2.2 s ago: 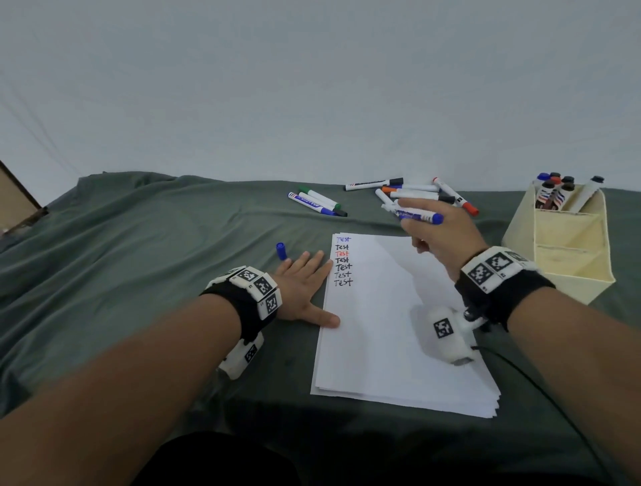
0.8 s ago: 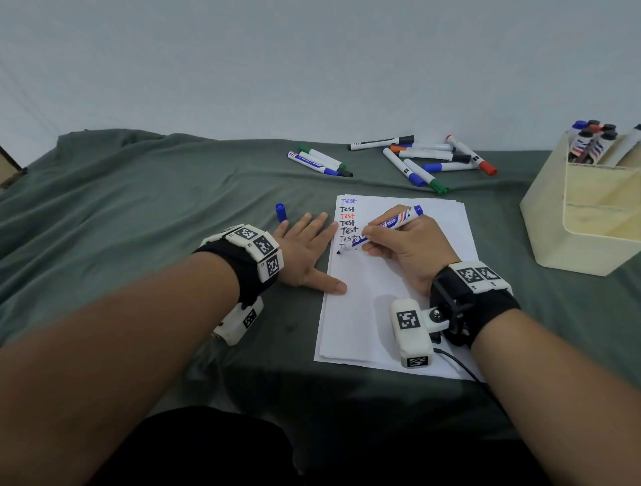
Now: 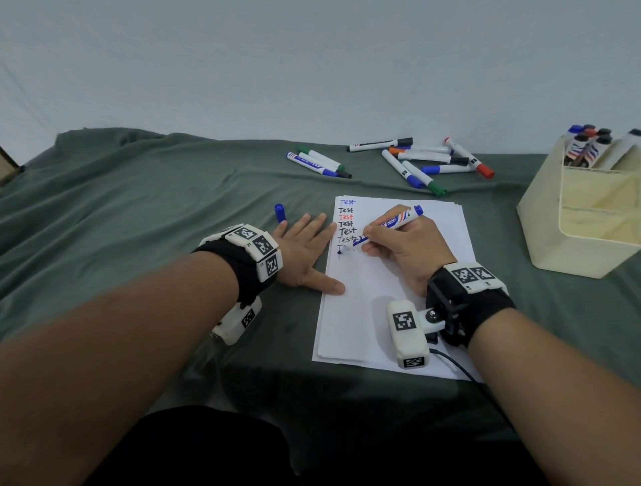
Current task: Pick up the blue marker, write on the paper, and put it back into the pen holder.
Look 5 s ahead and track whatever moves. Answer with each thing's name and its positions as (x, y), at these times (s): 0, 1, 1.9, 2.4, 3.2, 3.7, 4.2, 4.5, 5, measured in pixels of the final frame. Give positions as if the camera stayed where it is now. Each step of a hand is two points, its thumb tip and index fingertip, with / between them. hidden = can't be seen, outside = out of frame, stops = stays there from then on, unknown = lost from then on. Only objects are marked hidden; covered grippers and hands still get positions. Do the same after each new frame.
blue marker: (383, 227) (386, 226) (364, 214) (367, 219) (368, 218) (370, 217) (389, 210) (419, 218) (409, 217)
blue marker cap: (279, 212) (279, 212) (279, 212) (279, 212) (279, 212) (279, 212) (279, 212) (279, 212) (295, 216)
left hand: (342, 289)/(332, 224) (342, 289)/(332, 225) (342, 288)/(331, 224) (342, 287)/(331, 224) (343, 289)/(332, 224) (343, 289)/(331, 224) (342, 289)/(332, 224) (342, 289)/(332, 225) (305, 226)/(305, 203)
right hand: (364, 229)/(368, 232) (368, 227)/(371, 232) (345, 238)/(350, 232) (347, 238)/(351, 235) (350, 240)/(355, 235) (354, 239)/(359, 233) (365, 230)/(371, 227) (382, 218)/(394, 218) (389, 221)/(383, 215)

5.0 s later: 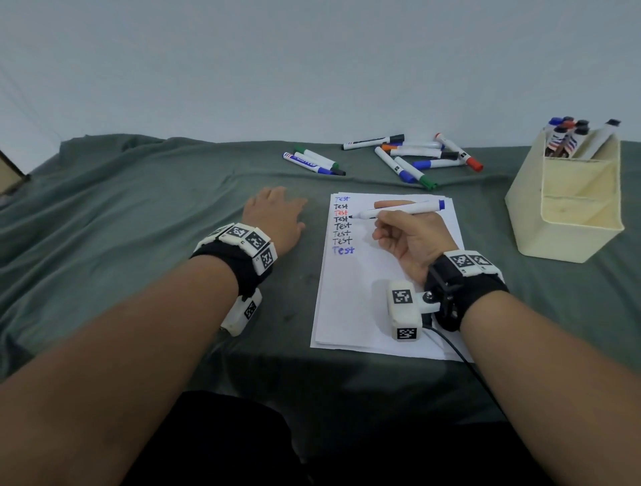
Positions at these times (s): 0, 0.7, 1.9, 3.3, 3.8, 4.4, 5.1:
blue marker: (399, 209) (375, 216) (382, 208) (617, 107) (591, 144) stops
blue marker cap: (292, 213) (315, 217) (344, 210) hidden hidden hidden hidden
left hand: (302, 222)/(301, 200) (304, 206)/(311, 211) (351, 270)/(333, 216) (349, 270)/(335, 215) (352, 270)/(335, 214) (350, 245)/(332, 215) (307, 171)/(323, 168)
right hand: (381, 215)/(375, 209) (371, 220)/(370, 215) (380, 212)/(388, 203) (629, 90)/(625, 73) (458, 138)/(464, 91) (363, 242)/(372, 204) (362, 230)/(370, 203)

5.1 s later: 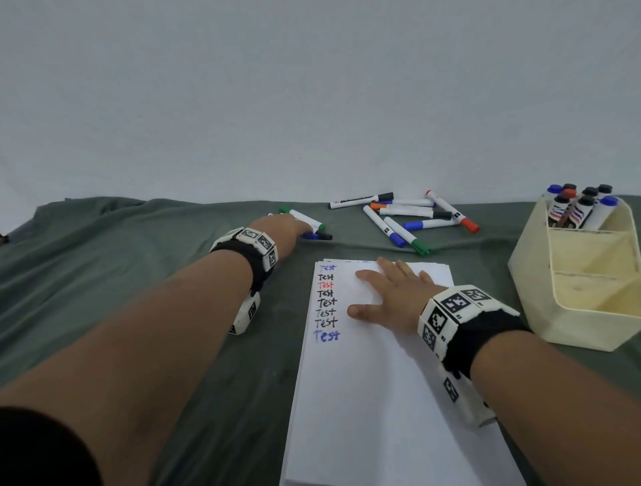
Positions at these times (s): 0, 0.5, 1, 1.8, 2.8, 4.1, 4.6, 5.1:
blue marker: (309, 235) (307, 241) (316, 260) (352, 296) (355, 286) (305, 416) (297, 435) (295, 442)
blue marker cap: (311, 235) (306, 240) (301, 241) hidden (244, 279) stops
left hand: (289, 236)/(308, 230) (299, 236)/(303, 228) (302, 246)/(297, 238) (314, 264)/(296, 236) (318, 343)/(312, 276) (317, 401)/(313, 295) stops
right hand: (348, 308)/(358, 271) (349, 306)/(358, 272) (352, 288)/(360, 222) (359, 276)/(370, 278) (363, 267)/(342, 238) (327, 320)/(334, 319) (322, 322)/(329, 320) (323, 324)/(330, 322)

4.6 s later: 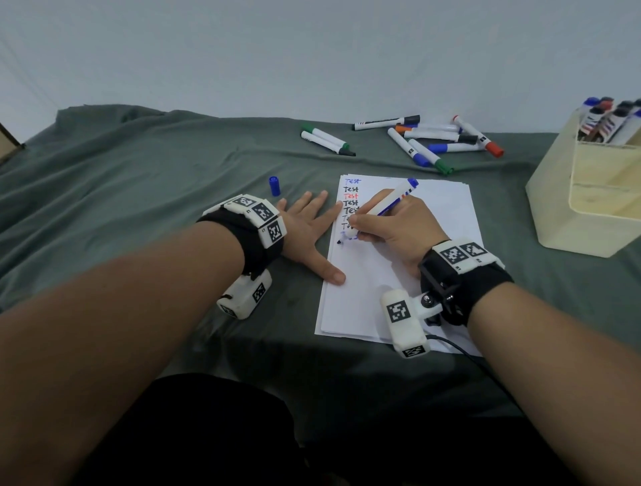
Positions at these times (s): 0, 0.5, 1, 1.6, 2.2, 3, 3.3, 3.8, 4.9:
blue marker: (382, 207) (381, 208) (381, 207) (373, 194) (373, 197) (375, 199) (384, 196) (384, 197) (423, 200)
left hand: (347, 280)/(338, 202) (346, 280)/(339, 202) (347, 280)/(340, 201) (348, 281)/(340, 202) (348, 281)/(340, 202) (348, 281)/(340, 201) (348, 281)/(341, 201) (347, 281)/(340, 202) (303, 189)/(303, 170)
right hand: (351, 220)/(357, 218) (352, 221)/(359, 219) (352, 218)/(358, 216) (350, 207)/(359, 204) (351, 212)/(359, 209) (357, 215)/(364, 210) (364, 208)/(371, 204) (362, 210)/(368, 206) (397, 206)/(402, 193)

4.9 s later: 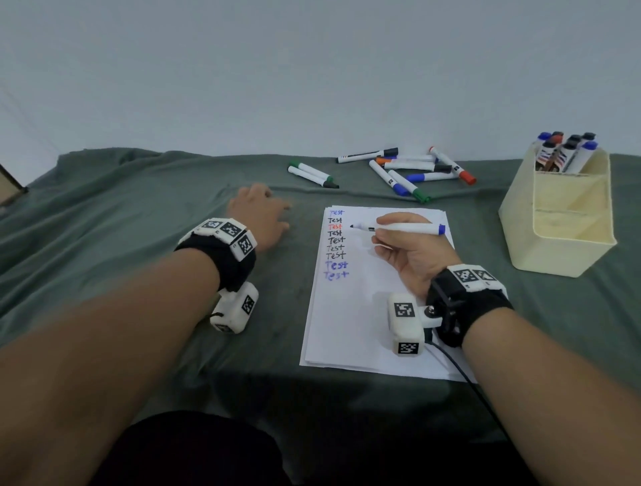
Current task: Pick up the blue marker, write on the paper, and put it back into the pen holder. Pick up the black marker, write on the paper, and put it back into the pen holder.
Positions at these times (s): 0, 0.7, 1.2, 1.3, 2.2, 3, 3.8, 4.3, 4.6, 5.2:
blue marker: (401, 228) (392, 226) (390, 226) (390, 223) (389, 222) (551, 182) stops
blue marker cap: hidden (335, 225) (344, 223) (349, 220) (356, 230) hidden hidden hidden hidden hidden
black marker: (312, 177) (312, 177) (312, 177) (312, 177) (312, 177) (312, 177) (312, 177) (312, 177) (331, 185) (339, 160)
black marker cap: (332, 185) (332, 185) (332, 185) (332, 185) (332, 185) (332, 185) (332, 185) (332, 185) (332, 184) (331, 157)
left hand: (289, 222)/(289, 204) (330, 215)/(326, 219) (341, 210)/(340, 219) (344, 207)/(342, 218) (358, 275)/(334, 223) (356, 265)/(336, 224) (357, 268)/(335, 225) (328, 186)/(327, 186) (322, 183)/(335, 185) (334, 168)/(337, 159)
right hand: (375, 236)/(379, 224) (379, 228)/(382, 220) (378, 229)/(379, 218) (380, 225)/(380, 216) (388, 222)/(399, 212) (566, 172)/(549, 152) (369, 255)/(379, 216) (369, 249)/(376, 218) (370, 246)/(376, 218) (380, 229)/(385, 177)

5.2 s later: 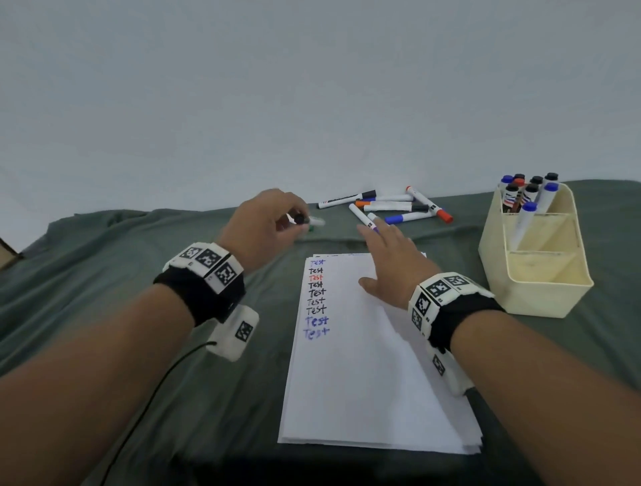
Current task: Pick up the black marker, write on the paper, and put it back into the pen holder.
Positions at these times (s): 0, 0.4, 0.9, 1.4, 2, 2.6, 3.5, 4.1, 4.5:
black marker: (309, 219) (347, 263) (353, 257) (363, 236) (357, 250) (342, 288) (311, 341) (316, 340) (323, 337)
black marker cap: (299, 218) (326, 258) (288, 259) (265, 280) stops
left hand: (304, 227)/(306, 219) (337, 260)/(338, 253) (304, 263)/(292, 244) (259, 277)/(276, 274) (305, 375)/(306, 298) (307, 382)/(306, 298) stops
right hand: (359, 279)/(360, 227) (357, 263)/(370, 265) (369, 268)/(362, 241) (355, 282)/(351, 234) (359, 259)/(347, 234) (345, 266)/(356, 262) (316, 316)/(319, 315) (321, 315)/(326, 315) (325, 311)/(331, 314)

